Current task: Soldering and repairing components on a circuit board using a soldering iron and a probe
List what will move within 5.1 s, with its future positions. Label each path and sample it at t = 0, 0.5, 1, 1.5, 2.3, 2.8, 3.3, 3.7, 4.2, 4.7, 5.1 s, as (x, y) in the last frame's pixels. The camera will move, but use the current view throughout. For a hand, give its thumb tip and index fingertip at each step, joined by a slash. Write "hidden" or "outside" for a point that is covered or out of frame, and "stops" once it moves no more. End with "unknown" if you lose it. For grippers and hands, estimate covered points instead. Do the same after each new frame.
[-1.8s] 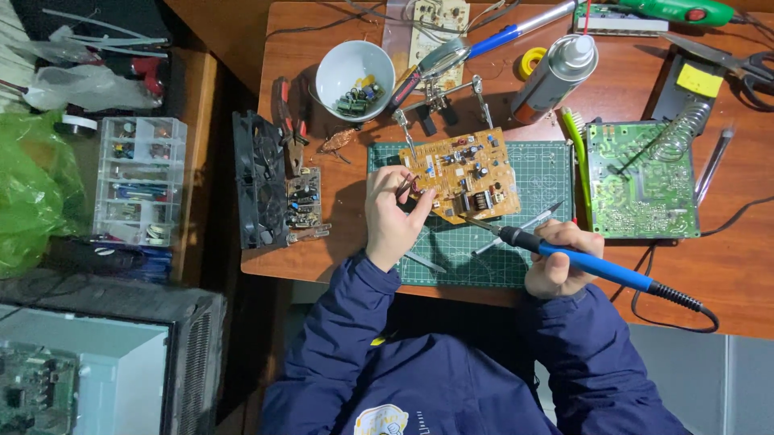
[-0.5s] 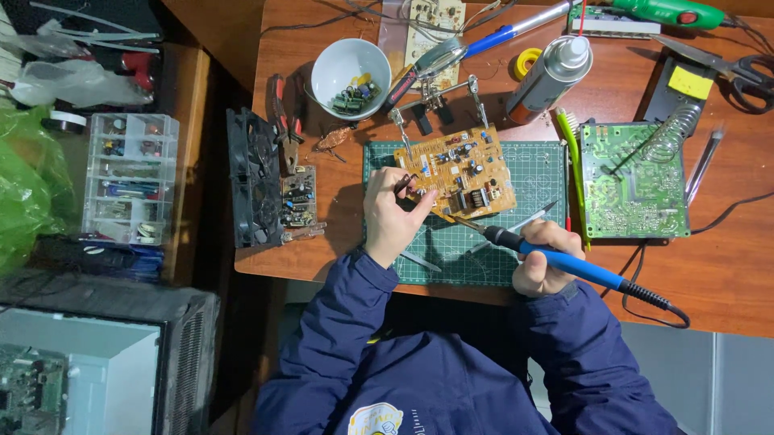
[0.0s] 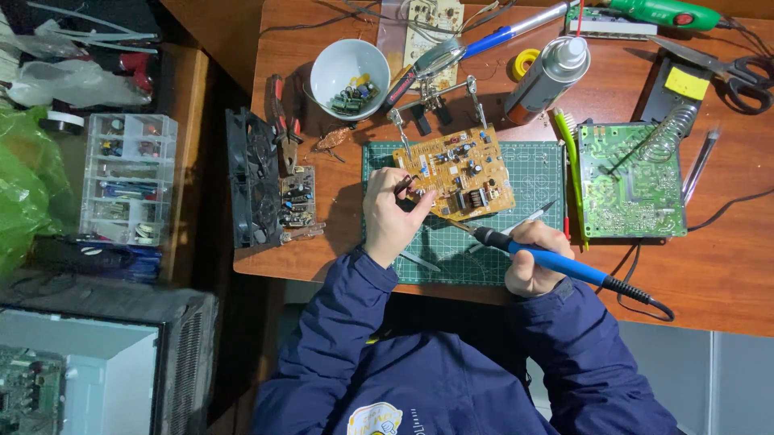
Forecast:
blue soldering iron: (553, 261) (559, 259) (586, 257) (584, 253) (592, 249) (596, 248) (599, 247) (599, 249) (596, 247) (585, 250) (570, 256)
black tweezers: (402, 187) (403, 186) (404, 190) (406, 196) (417, 207) (417, 213) (416, 215) (414, 215) stops
left hand: (432, 193)/(405, 200) (431, 193)/(401, 203) (426, 189)/(402, 204) (420, 190)/(401, 209) (424, 206)/(427, 181) (426, 212)/(422, 212) (429, 212)/(420, 217) (433, 208)/(410, 223) (435, 209)/(415, 222) (434, 208)/(412, 224) (434, 208)/(408, 225)
right hand: (522, 246)/(520, 241) (529, 242)/(526, 242) (567, 250)/(554, 244) (567, 245)/(554, 242) (580, 240)/(565, 235) (587, 241)/(569, 235) (593, 241)/(575, 234) (593, 242)/(574, 235) (589, 243)/(572, 235) (574, 243)/(560, 237) (550, 247)/(546, 239)

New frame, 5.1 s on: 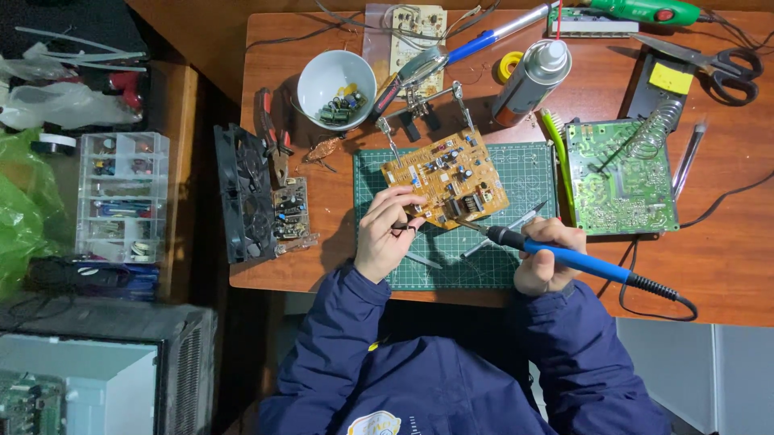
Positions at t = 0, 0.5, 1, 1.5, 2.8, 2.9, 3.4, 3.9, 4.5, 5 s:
blue soldering iron: (564, 256) (562, 259) (559, 259) (556, 260) (585, 254) (592, 252) (600, 245) (574, 249) (563, 250) (562, 249)
black tweezers: (403, 226) (402, 229) (399, 224) (398, 222) (405, 231) (405, 234) (410, 241) (412, 240) stops
left hand: (426, 215)/(401, 233) (425, 215)/(400, 235) (423, 213)/(417, 210) (423, 215)/(404, 226) (432, 221)/(403, 234) (433, 222)/(403, 236) (436, 225)/(424, 216) (434, 221)/(406, 241) stops
right hand: (543, 248)/(540, 240) (541, 249)/(537, 241) (535, 249)/(535, 241) (530, 248)/(530, 241) (573, 246)/(566, 234) (582, 242)/(571, 231) (588, 236)/(578, 224) (558, 239)/(551, 232) (543, 234)/(536, 232) (542, 238)/(537, 235)

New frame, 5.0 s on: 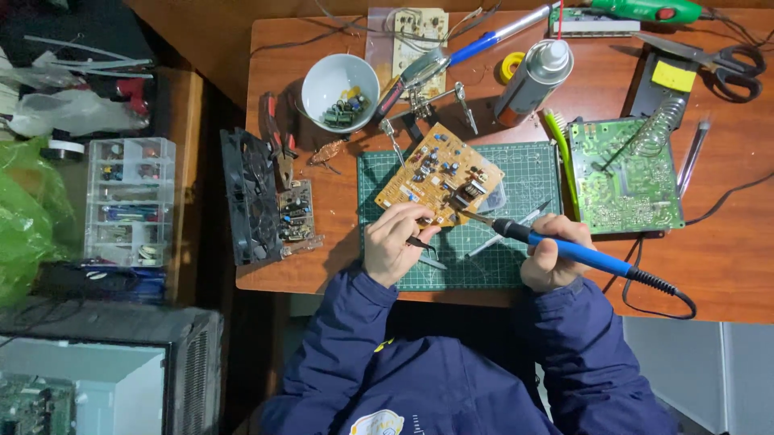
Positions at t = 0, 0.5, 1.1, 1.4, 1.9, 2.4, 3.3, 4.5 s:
blue soldering iron: (566, 248) (576, 256) (580, 262) (581, 262) (577, 259) (566, 261) (576, 262) (576, 259)
right hand: (545, 236)/(540, 233) (546, 232)/(553, 243) (552, 247)/(556, 247) (555, 245)/(558, 245) (551, 239)/(554, 241) (538, 240)/(543, 244) (551, 243)/(553, 246) (551, 235)/(553, 242)

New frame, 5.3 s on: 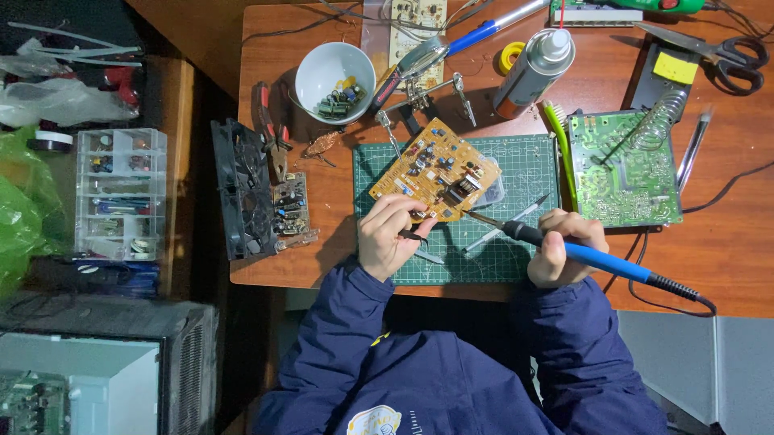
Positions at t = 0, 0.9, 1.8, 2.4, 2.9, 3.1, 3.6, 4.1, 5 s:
right hand: (552, 230)/(555, 240) (554, 227)/(555, 235) (563, 218)/(561, 229) (569, 217)/(567, 227) (569, 216)/(566, 226) (564, 218)/(564, 227) (562, 216)/(564, 223) (565, 216)/(565, 227) (570, 214)/(568, 228)

